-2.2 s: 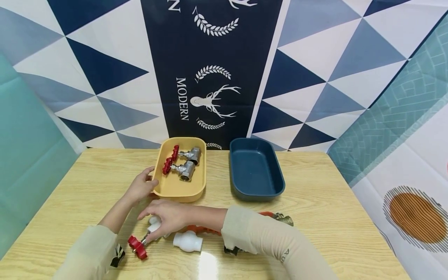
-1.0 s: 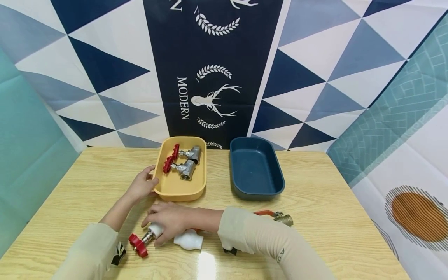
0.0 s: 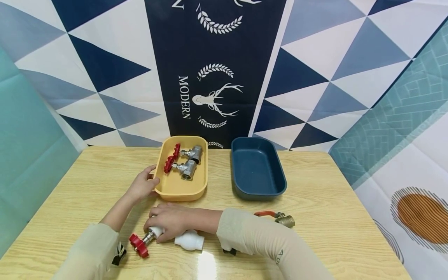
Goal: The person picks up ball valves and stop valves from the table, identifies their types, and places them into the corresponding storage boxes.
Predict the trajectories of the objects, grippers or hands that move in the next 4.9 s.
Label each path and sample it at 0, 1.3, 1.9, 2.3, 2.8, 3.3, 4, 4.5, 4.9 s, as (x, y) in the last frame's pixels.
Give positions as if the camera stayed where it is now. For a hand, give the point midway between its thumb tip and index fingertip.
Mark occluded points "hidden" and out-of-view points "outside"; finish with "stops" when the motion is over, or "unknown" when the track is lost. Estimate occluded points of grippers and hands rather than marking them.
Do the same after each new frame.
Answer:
white stop valve with red handwheel: (153, 233) (155, 230) (158, 228) (162, 225) (164, 223) (169, 220) (173, 212) (175, 205) (177, 199)
right hand: (158, 237) (161, 234) (164, 233) (168, 229) (170, 228) (175, 225) (178, 216) (180, 210) (182, 203)

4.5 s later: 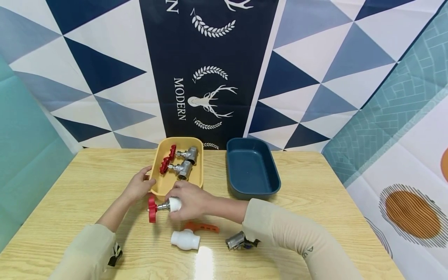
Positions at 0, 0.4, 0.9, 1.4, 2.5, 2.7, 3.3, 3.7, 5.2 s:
white stop valve with red handwheel: (171, 205) (173, 199) (176, 191) (179, 187) (180, 182) (180, 181) stops
right hand: (176, 209) (178, 203) (181, 195) (183, 191) (185, 185) stops

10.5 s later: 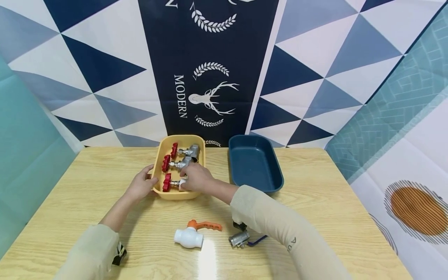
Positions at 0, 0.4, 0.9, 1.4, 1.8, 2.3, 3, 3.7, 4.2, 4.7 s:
left hand: (164, 171) (163, 171) (155, 163) (159, 157) (172, 155) (195, 156) (220, 158) (233, 161) (237, 164) (240, 167)
right hand: (188, 181) (190, 177) (198, 173) (210, 168) (226, 166) (244, 172) (264, 183) (276, 199) (280, 213) (280, 216)

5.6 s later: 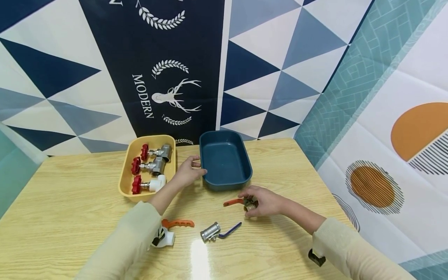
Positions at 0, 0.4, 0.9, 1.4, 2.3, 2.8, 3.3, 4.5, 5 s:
brass ball valve with orange-red lever: (249, 205) (249, 205) (248, 206) (248, 206) (248, 205) (248, 203) (247, 201) (245, 185) (243, 178)
right hand: (249, 208) (248, 208) (249, 209) (249, 210) (249, 209) (249, 208) (246, 203) (244, 187) (242, 180)

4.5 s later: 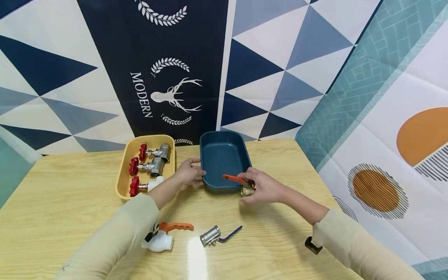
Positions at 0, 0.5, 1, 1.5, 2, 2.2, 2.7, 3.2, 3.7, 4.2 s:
brass ball valve with orange-red lever: (246, 187) (244, 180) (241, 176) (237, 168) (237, 164) (237, 163) (235, 160) (232, 157) (229, 154) (228, 153)
right hand: (246, 190) (244, 183) (241, 178) (238, 170) (237, 166) (237, 165) (235, 162) (232, 158) (230, 155) (230, 153)

